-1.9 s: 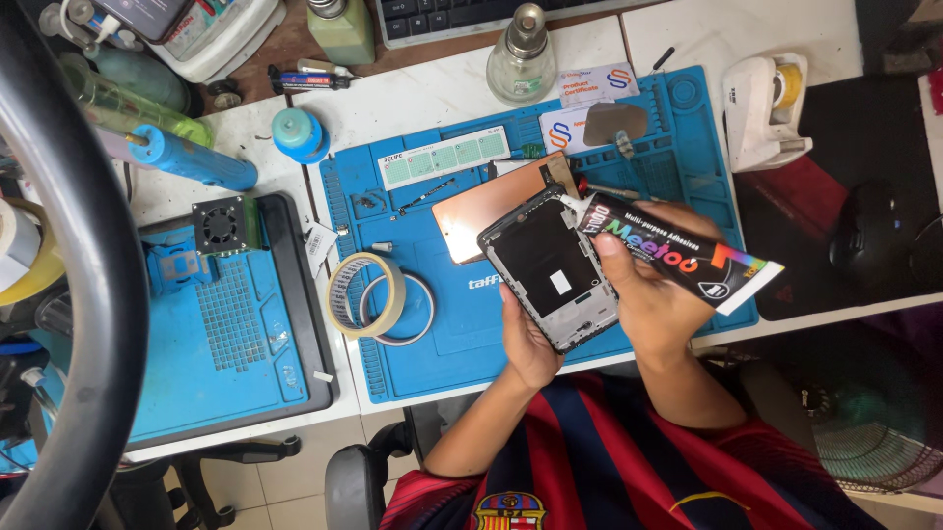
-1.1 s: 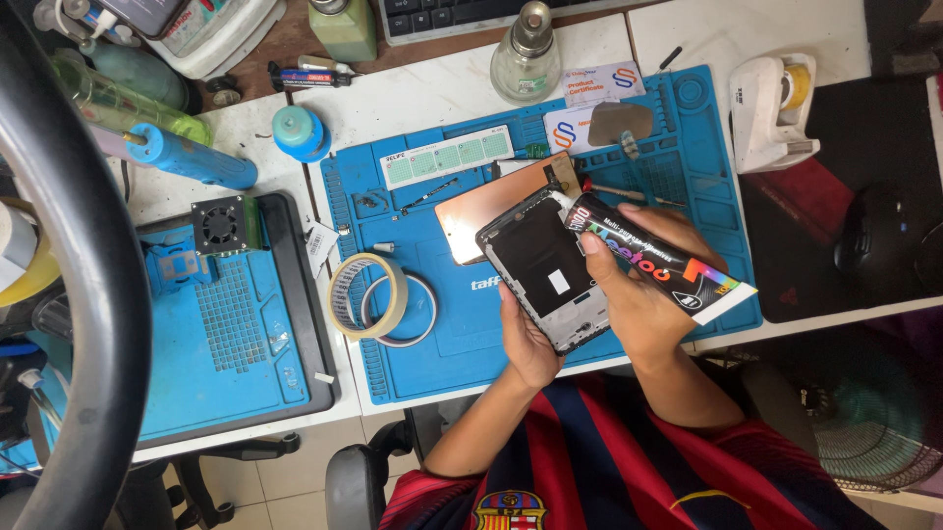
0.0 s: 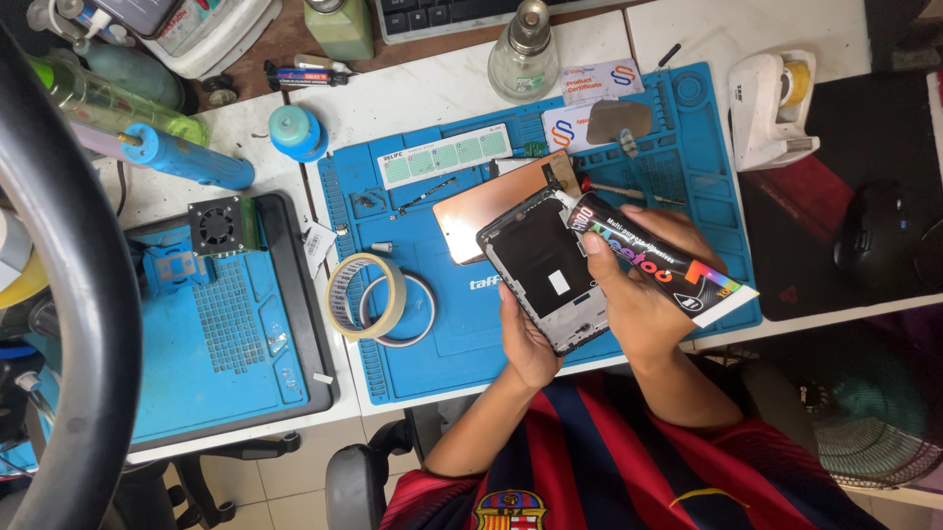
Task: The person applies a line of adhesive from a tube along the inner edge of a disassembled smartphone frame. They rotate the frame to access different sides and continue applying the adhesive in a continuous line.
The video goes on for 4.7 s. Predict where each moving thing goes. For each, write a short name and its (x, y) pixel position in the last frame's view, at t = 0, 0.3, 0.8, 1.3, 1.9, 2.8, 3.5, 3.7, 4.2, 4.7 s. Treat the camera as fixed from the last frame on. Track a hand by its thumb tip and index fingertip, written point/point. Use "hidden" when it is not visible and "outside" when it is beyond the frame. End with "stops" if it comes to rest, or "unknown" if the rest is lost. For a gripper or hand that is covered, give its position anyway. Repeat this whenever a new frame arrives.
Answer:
black and silver smartphone frame: (553, 269) (551, 269) (552, 269) (552, 268) (550, 266) (558, 257) (550, 266) (530, 274) (486, 298) (459, 361)
black Meetoo adhesive tube: (656, 261) (652, 262) (658, 260) (659, 260) (701, 238) (668, 254) (847, 231) (677, 184) (569, 300) (556, 315)
left hand: (498, 287)/(551, 252) (499, 287)/(548, 252) (501, 287)/(552, 253) (501, 286)/(551, 253) (494, 271)/(569, 238) (506, 263)/(567, 236) (491, 253)/(573, 227) (469, 259)/(554, 235) (419, 270)/(510, 234) (392, 337)/(476, 234)
right hand: (588, 237)/(632, 212) (583, 241)/(629, 216) (592, 236)/(634, 211) (593, 235)/(635, 210) (635, 218)/(673, 190) (597, 247)/(636, 210) (806, 216)/(859, 172) (660, 219)/(691, 152) (581, 311)/(555, 272) (567, 334)/(562, 289)

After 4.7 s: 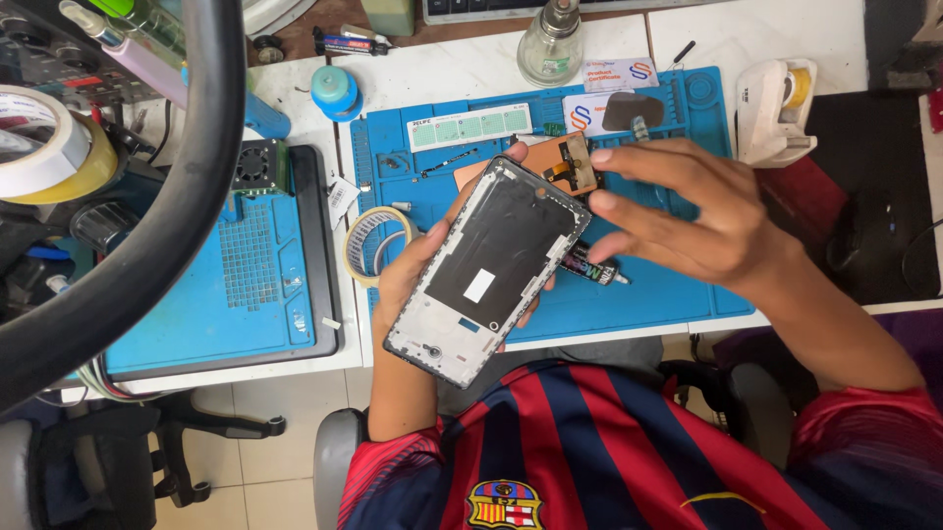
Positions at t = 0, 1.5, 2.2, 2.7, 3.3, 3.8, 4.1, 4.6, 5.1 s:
black and silver smartphone frame: (488, 271) (483, 270) (494, 265) (499, 271) (496, 259) (489, 234) (480, 228) stops
left hand: (433, 225)/(513, 159) (434, 225)/(506, 166) (429, 229)/(496, 164) (443, 246)/(505, 176) (427, 225)/(482, 154) (423, 203)/(469, 125) (410, 195)/(450, 112) (408, 195)/(450, 115) (413, 198)/(444, 119)
right hand: (592, 263)/(595, 200) (563, 253)/(574, 214) (601, 274)/(619, 203) (582, 279)/(590, 199) (576, 338)/(558, 272) (566, 287)/(547, 190) (595, 329)/(549, 240) (564, 328)/(531, 234) (567, 324)/(528, 231)

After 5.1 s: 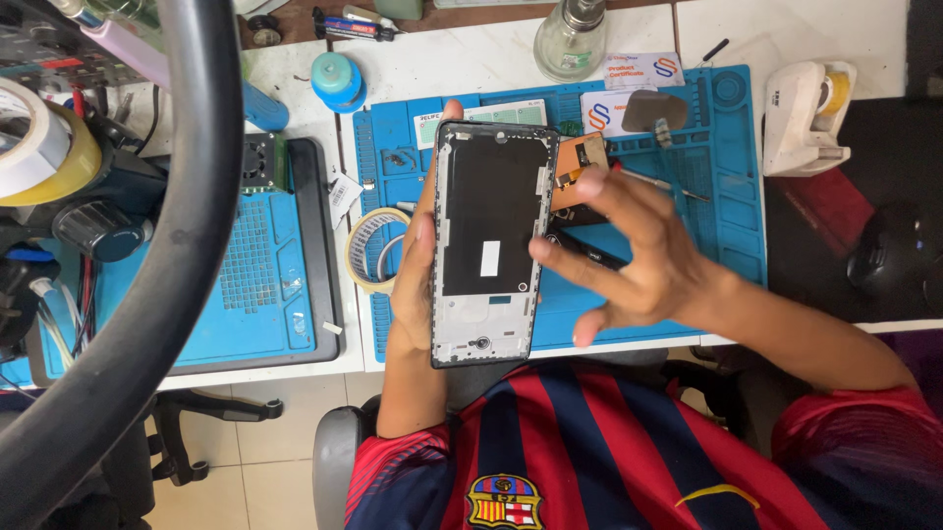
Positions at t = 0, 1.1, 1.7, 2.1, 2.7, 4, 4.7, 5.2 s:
black and silver smartphone frame: (492, 243) (479, 223) (457, 144) (461, 106) (520, 166) (496, 147) (457, 164) (448, 181)
left hand: (423, 220)/(455, 126) (414, 211)/(428, 133) (400, 156)/(409, 93) (411, 108)/(431, 54) (475, 145)/(499, 109) (443, 142)/(466, 97) (412, 214)/(440, 145) (406, 235)/(425, 124)
right hand: (580, 351)/(541, 249) (642, 391)/(559, 286) (573, 250)/(538, 165) (546, 193)/(530, 120) (587, 251)/(564, 200) (601, 280)/(572, 208) (593, 263)/(588, 160) (592, 315)/(575, 212)

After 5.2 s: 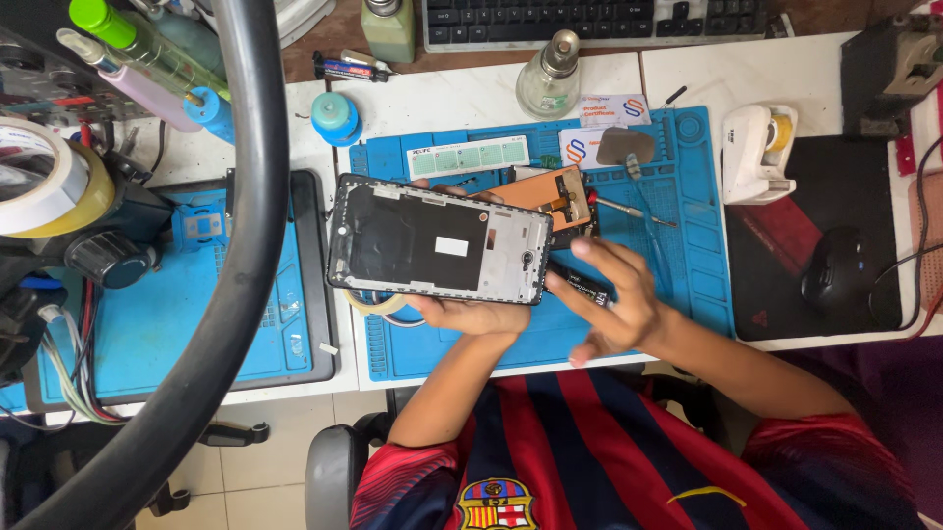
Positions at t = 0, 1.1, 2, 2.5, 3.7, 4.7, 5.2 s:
black and silver smartphone frame: (439, 240) (439, 240) (434, 241) (438, 239) (438, 239) (438, 220) (435, 220)
left hand: (401, 293)/(416, 186) (401, 289)/(418, 192) (399, 293)/(410, 195) (403, 292)/(409, 189) (400, 285)/(409, 193) (401, 269)/(411, 199) (391, 268)/(405, 181)
right hand: (575, 363)/(557, 267) (562, 341)/(588, 233) (579, 399)/(581, 299) (570, 374)/(569, 273) (595, 389)/(581, 312) (586, 375)/(578, 301) (570, 382)/(557, 308)

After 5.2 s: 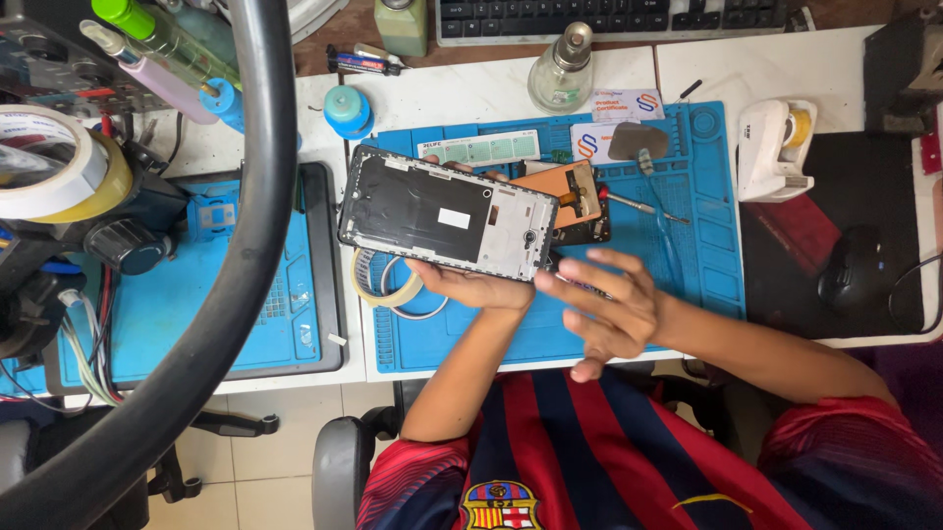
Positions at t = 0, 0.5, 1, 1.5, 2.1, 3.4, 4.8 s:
black and silver smartphone frame: (446, 212) (445, 198) (483, 185) (524, 238) (521, 213) (540, 266) (539, 200)
left hand: (402, 259)/(418, 172) (407, 246)/(419, 184) (432, 240)/(426, 136) (437, 137)/(568, 156) (401, 211)/(479, 149) (580, 271)/(499, 140) (480, 148)/(562, 159)
right hand: (579, 376)/(567, 299) (570, 358)/(584, 285) (565, 237)/(617, 75) (612, 224)/(560, 93) (811, 178)/(685, 73) (572, 229)/(637, 116) (628, 139)/(639, 100)

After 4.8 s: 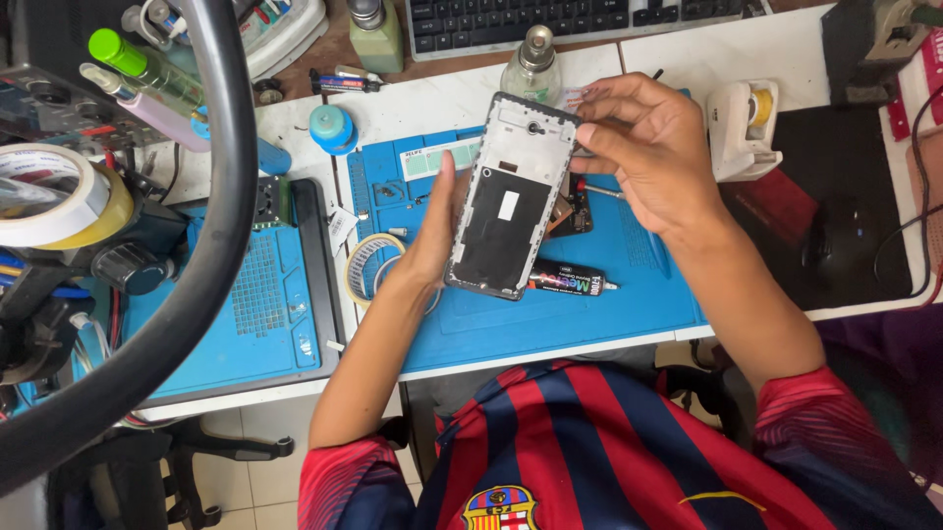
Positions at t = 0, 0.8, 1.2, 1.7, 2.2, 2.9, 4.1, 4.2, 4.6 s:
black and silver smartphone frame: (511, 196) (511, 184) (513, 184) (507, 182) (493, 180) stops
left hand: (450, 151)/(531, 159) (456, 139)/(550, 162) (459, 139)/(547, 154) (451, 142)/(533, 146) (440, 144)/(521, 148) (440, 148)/(516, 152) (441, 154)/(515, 145) (445, 154)/(520, 146) (435, 157)/(507, 134)
right hand: (585, 132)/(589, 97) (575, 167)/(576, 81) (575, 199)/(581, 105) (594, 203)/(593, 109) (571, 253)/(556, 157) (567, 255)/(555, 150) (602, 277)/(584, 201) (602, 269)/(590, 193) (595, 283)/(579, 206)

